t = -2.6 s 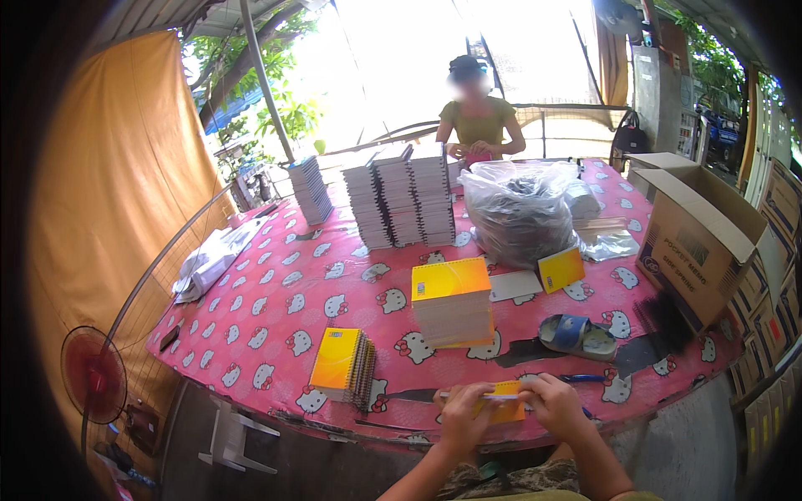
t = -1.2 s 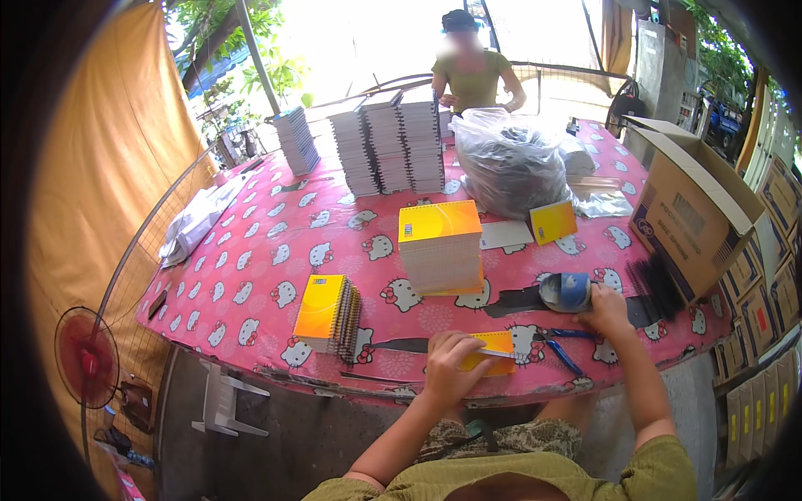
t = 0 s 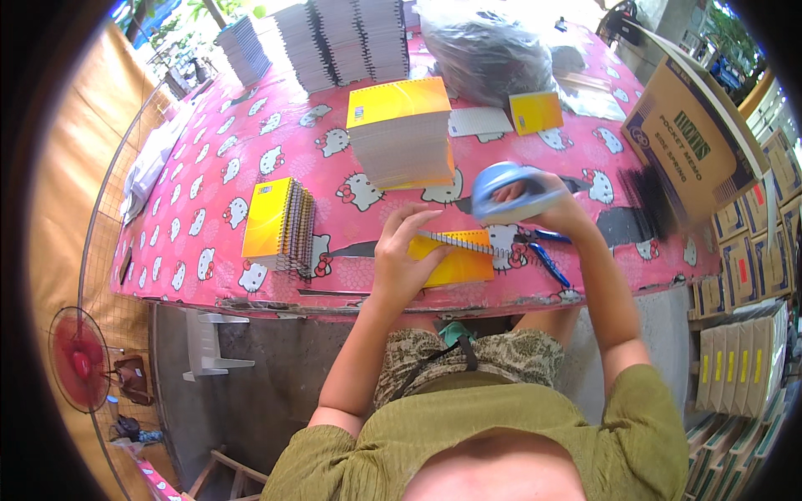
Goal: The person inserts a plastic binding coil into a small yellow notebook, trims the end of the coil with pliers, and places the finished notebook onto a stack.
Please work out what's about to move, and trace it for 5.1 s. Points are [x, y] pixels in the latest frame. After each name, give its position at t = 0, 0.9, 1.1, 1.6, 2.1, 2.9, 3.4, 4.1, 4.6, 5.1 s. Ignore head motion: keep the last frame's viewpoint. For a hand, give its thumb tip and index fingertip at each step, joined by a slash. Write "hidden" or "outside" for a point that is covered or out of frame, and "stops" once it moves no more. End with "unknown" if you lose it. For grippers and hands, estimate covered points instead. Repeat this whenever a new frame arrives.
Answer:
small yellow notebook: [449, 252] [458, 239] [439, 203] [441, 203] [415, 208] [263, 217] stops
small yellow notebook: [466, 271] [466, 271] [466, 271] [466, 271] [466, 271] [466, 271] [441, 263] [463, 251] [456, 248] [453, 245]
blue slide sandal: [516, 194] [545, 178] stops
blue-handled pliers: [541, 249] [541, 249] [547, 236] [490, 266] [430, 277] [585, 245] stops
black binding coil: [466, 244] [467, 215] [447, 189] [450, 196] [422, 199] [283, 215] stops
black binding coil: hidden hidden hidden hidden hidden hidden [615, 161] [508, 237] [495, 239] [480, 241]
left hand: [443, 243]/[434, 211] [435, 232]/[423, 223] [431, 224]/[417, 221] [433, 239]/[422, 235] [378, 237]/[368, 249] [243, 237]/[240, 238] [425, 224]/[421, 206] [455, 242]/[450, 227] [462, 246]/[451, 238] [456, 249]/[446, 233]
right hand: [508, 219]/[498, 196] [558, 225]/[574, 189] [549, 262]/[570, 227] [497, 287]/[501, 247] [462, 267]/[442, 266] [616, 183]/[635, 180] [605, 175]/[603, 167] [505, 242]/[503, 228] [494, 240]/[491, 233] [479, 243]/[488, 236]

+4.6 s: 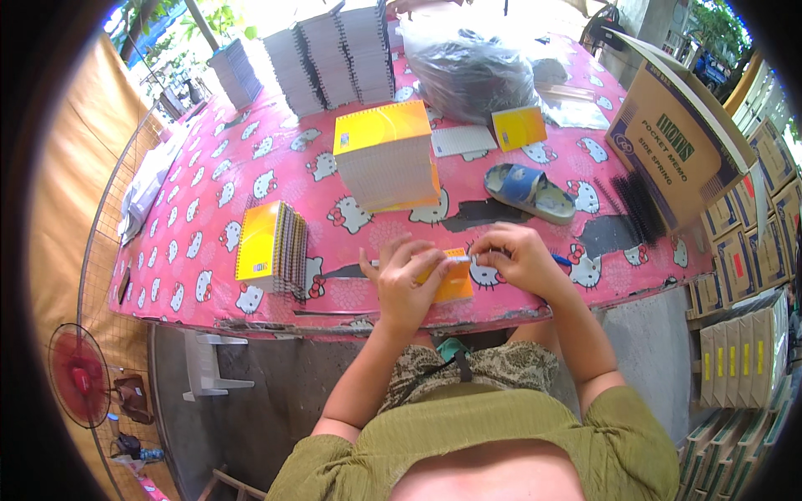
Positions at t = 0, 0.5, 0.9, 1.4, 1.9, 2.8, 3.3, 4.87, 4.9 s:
small yellow notebook: [439, 268] [436, 266] [439, 268] [439, 278] [439, 280] [430, 272] [432, 268] [246, 248] [248, 245]
blue slide sandal: [529, 192] [529, 192] [529, 192] [529, 192] [544, 230] [459, 223] [520, 177] [516, 193] [516, 193]
black binding coil: [480, 257] [466, 259] [456, 262] [462, 270] [466, 274] [453, 260] [439, 247] [264, 244] [268, 242]
left hand: [449, 265]/[437, 258] [443, 268]/[433, 253] [443, 270]/[432, 254] [440, 278]/[427, 251] [445, 282]/[431, 268] [405, 261]/[393, 241] [400, 261]/[394, 247] [255, 207]/[261, 203] [260, 205]/[266, 201]
right hand: [479, 258]/[476, 251] [465, 261]/[473, 254] [465, 264]/[470, 257] [488, 244]/[491, 232] [518, 238]/[521, 208] [472, 233]/[459, 205] [537, 202]/[545, 176] [581, 213]/[593, 204] [588, 208]/[600, 200]

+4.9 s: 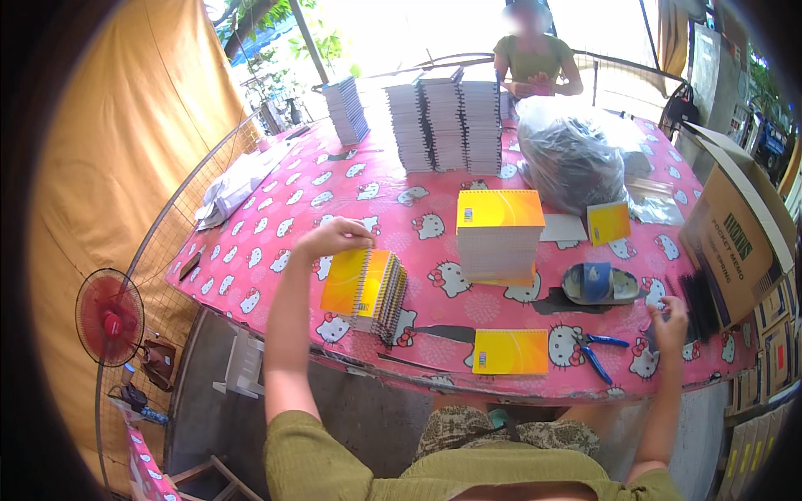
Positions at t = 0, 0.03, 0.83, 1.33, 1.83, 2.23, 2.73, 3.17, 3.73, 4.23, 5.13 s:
small yellow notebook: [510, 351] [510, 351] [511, 350] [503, 351] [516, 354] [523, 353] [528, 355] [528, 354] [522, 362] [517, 358] [522, 349]
blue slide sandal: [600, 284] [600, 284] [600, 284] [600, 284] [600, 284] [600, 284] [600, 284] [600, 284] [601, 284] [605, 324] [550, 317]
black binding coil: [363, 282] [367, 281] [374, 281] stops
black binding coil: hidden hidden hidden hidden hidden hidden [572, 353] [561, 352] [567, 366] [553, 360] [533, 343]
left hand: [366, 246]/[371, 244] [371, 246]/[376, 243] [404, 273]/[401, 253] [488, 352]/[479, 315] [511, 353]/[515, 341] [518, 353]/[517, 342] [528, 355]/[523, 345] [529, 355]/[526, 344] [521, 363]/[522, 350] [532, 362]/[519, 337] [487, 344]/[485, 324]
right hand: [650, 308]/[662, 300] [657, 304]/[668, 296] [531, 360]/[533, 328] [526, 361]/[536, 337] [549, 352]/[555, 339] [671, 295]/[676, 289] [581, 354]/[578, 339] [564, 358]/[565, 350] [615, 296]/[620, 279] [576, 351]/[578, 325] [551, 329]/[547, 312]

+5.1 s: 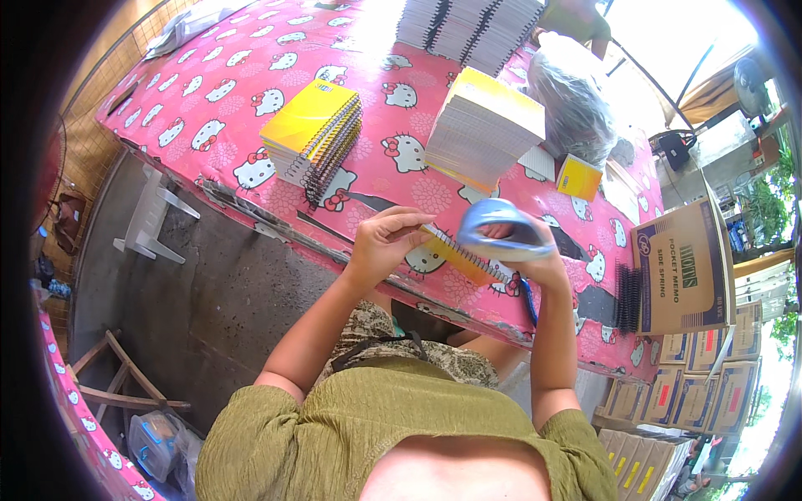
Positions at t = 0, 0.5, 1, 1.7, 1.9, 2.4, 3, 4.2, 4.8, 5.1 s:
small yellow notebook: [461, 256] [466, 258] [458, 247] [442, 236] [444, 235] [455, 239] [310, 117] stops
blue slide sandal: [505, 232] [570, 252] [587, 251] stops
blue-handled pliers: [528, 298] [528, 298] [528, 298] [524, 290] [506, 299] [461, 301] [523, 300] stops
black binding coil: [469, 254] [473, 251] [458, 240] [455, 242] [459, 244] [466, 242] [335, 124] stops
bundle of unbound yellow notebooks: [496, 113] [496, 113] [496, 113] [496, 113] [496, 113] [496, 113] [496, 113] [512, 119] [510, 224] [465, 246]
left hand: [426, 237]/[431, 213] [428, 240]/[434, 218] [437, 246]/[441, 228] [452, 263]/[443, 251] [453, 266]/[442, 261] [440, 251]/[437, 252] [262, 123]/[253, 122] [448, 105]/[442, 98] [469, 212]/[435, 135] [442, 277]/[432, 191]
right hand: [497, 246]/[499, 226] [581, 266]/[596, 245] [466, 264]/[477, 237] [516, 300]/[537, 277] [496, 307]/[511, 284] [476, 302]/[459, 293] [531, 257]/[546, 239] [546, 101]/[525, 112] [520, 240]/[546, 212] [458, 277]/[514, 233]

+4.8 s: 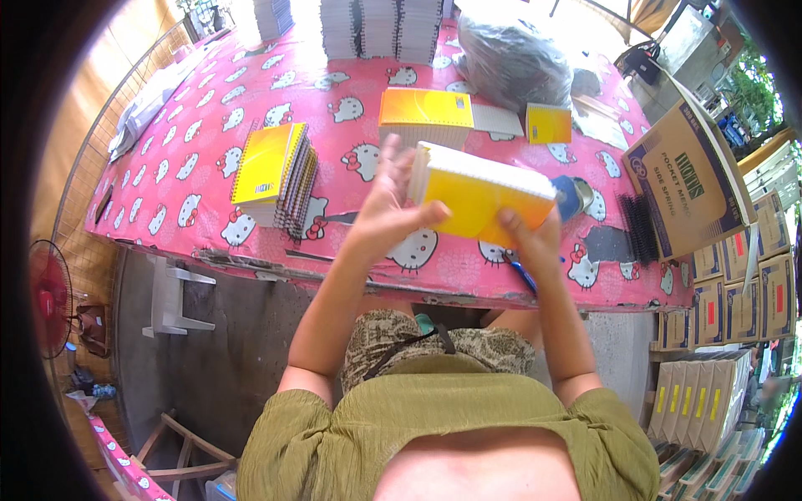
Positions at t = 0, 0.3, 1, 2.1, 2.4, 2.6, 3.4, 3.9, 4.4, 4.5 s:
bundle of unbound yellow notebooks: [482, 195] [450, 230] [433, 231] [426, 235] stops
bundle of unbound yellow notebooks: [426, 115] [426, 115] [426, 115] [433, 113] [438, 114] [437, 114] [435, 80] [432, 104] [489, 116] [492, 123]
left hand: [437, 198]/[385, 136] [437, 267]/[401, 189] [415, 224]/[389, 200] [407, 125]/[396, 128] [412, 126]/[395, 126] [407, 123]/[400, 124] [426, 93]/[367, 59] [417, 123]/[385, 81] [494, 176]/[422, 120] [461, 197]/[384, 146]
right hand: [497, 208]/[518, 171] [455, 262]/[496, 202] [510, 159]/[506, 154] [470, 100]/[467, 109] [470, 101]/[465, 108] [471, 102]/[466, 110] [459, 94]/[466, 74] [443, 135]/[444, 111] [522, 155]/[508, 119] [520, 146]/[507, 120]

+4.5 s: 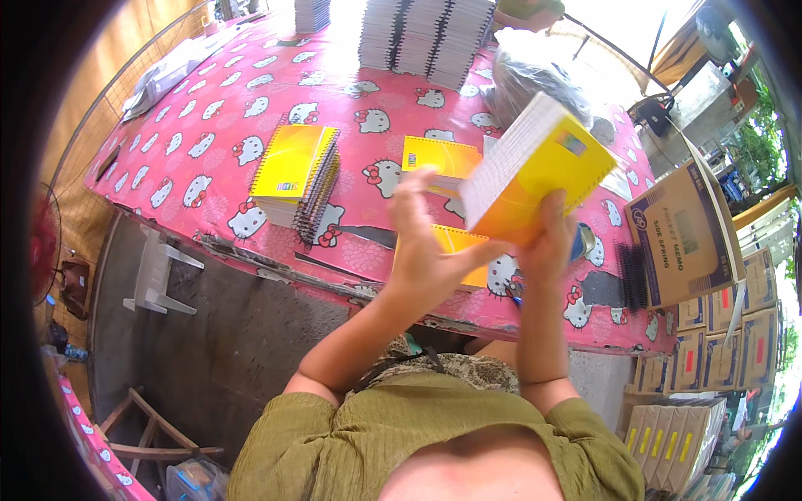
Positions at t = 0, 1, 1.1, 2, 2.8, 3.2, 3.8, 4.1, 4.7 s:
bundle of unbound yellow notebooks: [536, 173] [457, 246] [452, 246] [460, 241] stops
left hand: [491, 234]/[425, 170] outside outside [239, 176]/[264, 164] [340, 282]/[327, 256] [352, 316]/[352, 264] [340, 319]/[341, 287] [350, 310]/[353, 275] [382, 298]/[368, 266]
right hand: [551, 195]/[539, 166] [461, 246]/[444, 217] [457, 251]/[444, 219] [331, 154]/[307, 126] [553, 294]/[583, 246] [545, 333]/[556, 295] [545, 338]/[561, 300] [547, 332]/[564, 298] [604, 260]/[619, 256]

